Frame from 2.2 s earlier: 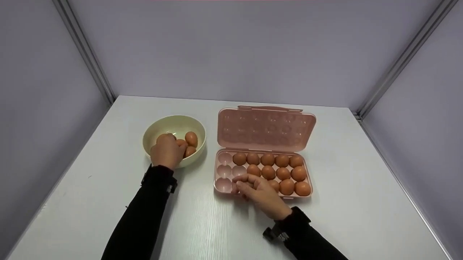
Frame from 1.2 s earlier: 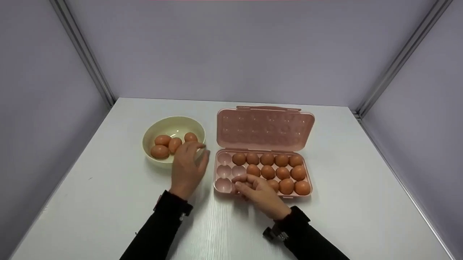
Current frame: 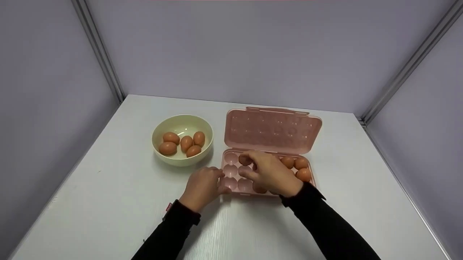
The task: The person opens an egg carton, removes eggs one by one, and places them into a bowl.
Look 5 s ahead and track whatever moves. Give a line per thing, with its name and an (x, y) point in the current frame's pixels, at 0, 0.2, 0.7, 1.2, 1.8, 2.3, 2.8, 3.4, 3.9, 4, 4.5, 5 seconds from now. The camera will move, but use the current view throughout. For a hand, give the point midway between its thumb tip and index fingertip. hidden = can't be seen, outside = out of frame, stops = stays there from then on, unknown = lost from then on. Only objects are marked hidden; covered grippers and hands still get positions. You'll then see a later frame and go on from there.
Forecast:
brown egg: (245, 159) (245, 159) (245, 158) (242, 156) (251, 175) (250, 182) (250, 186) (249, 185) (232, 165) (222, 157) (195, 137) (194, 140)
left hand: (225, 185) (224, 185) (224, 186) (225, 187) (225, 186) (249, 185) (252, 188) (252, 188) (232, 166) (223, 158) (193, 135) (194, 140)
right hand: (238, 165) (236, 159) (242, 163) (238, 158) (252, 174) (250, 179) (249, 183) stops

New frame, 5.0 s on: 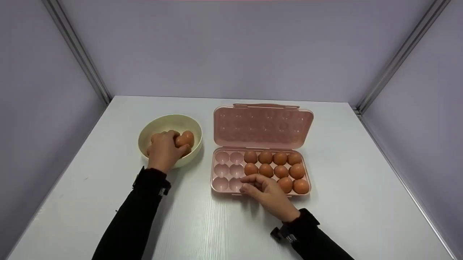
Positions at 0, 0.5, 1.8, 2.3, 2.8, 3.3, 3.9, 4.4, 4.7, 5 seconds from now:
brown egg: (251, 186) (251, 186) (251, 186) (251, 185) (251, 182) (243, 177) (238, 184) (238, 184) (222, 169) (190, 141)
left hand: (182, 140) (180, 148) (214, 162) (221, 182) (226, 178) (237, 180) (240, 186) (240, 186) (224, 169) (193, 140)
right hand: (241, 185) (241, 185) (248, 180) (248, 183) (251, 181) (249, 174) (242, 180) stops

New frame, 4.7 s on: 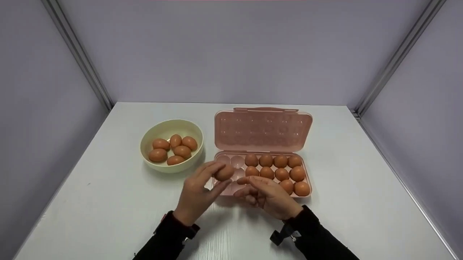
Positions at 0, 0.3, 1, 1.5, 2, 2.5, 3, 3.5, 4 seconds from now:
brown egg: (224, 172) (191, 144) (179, 145) (175, 148) stops
left hand: (225, 172) (194, 144) (189, 146) (183, 150) (186, 146) (203, 150) (230, 192) (231, 195) (237, 182)
right hand: (241, 181) (240, 183) (241, 185) (241, 184) (241, 184) (243, 184) (259, 168) (248, 173) (249, 168)

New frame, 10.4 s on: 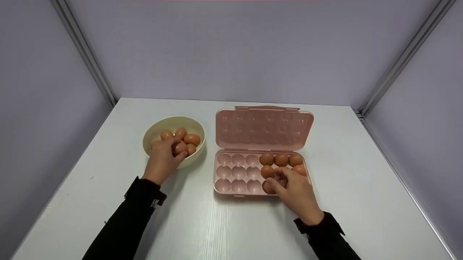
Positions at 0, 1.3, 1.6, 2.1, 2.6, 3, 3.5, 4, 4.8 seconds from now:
brown egg: (180, 148) hidden hidden (170, 156) stops
brown egg: (269, 186) (270, 186) (270, 186) (266, 179) (261, 183) (258, 188) (256, 190) (256, 191) (215, 155)
right hand: (270, 177) (271, 184) (270, 184) (268, 176) (265, 179) (261, 182) (259, 186) stops

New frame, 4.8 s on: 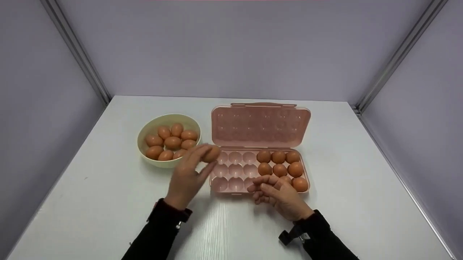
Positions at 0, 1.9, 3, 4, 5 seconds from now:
brown egg: (211, 153) (173, 142) stops
brown egg: (265, 169) (265, 169) (265, 169) (264, 169) (243, 180)
left hand: (213, 156) (180, 145) (217, 158) (238, 194) (247, 181)
right hand: (256, 185) (251, 189) (254, 186) (261, 165) (243, 174)

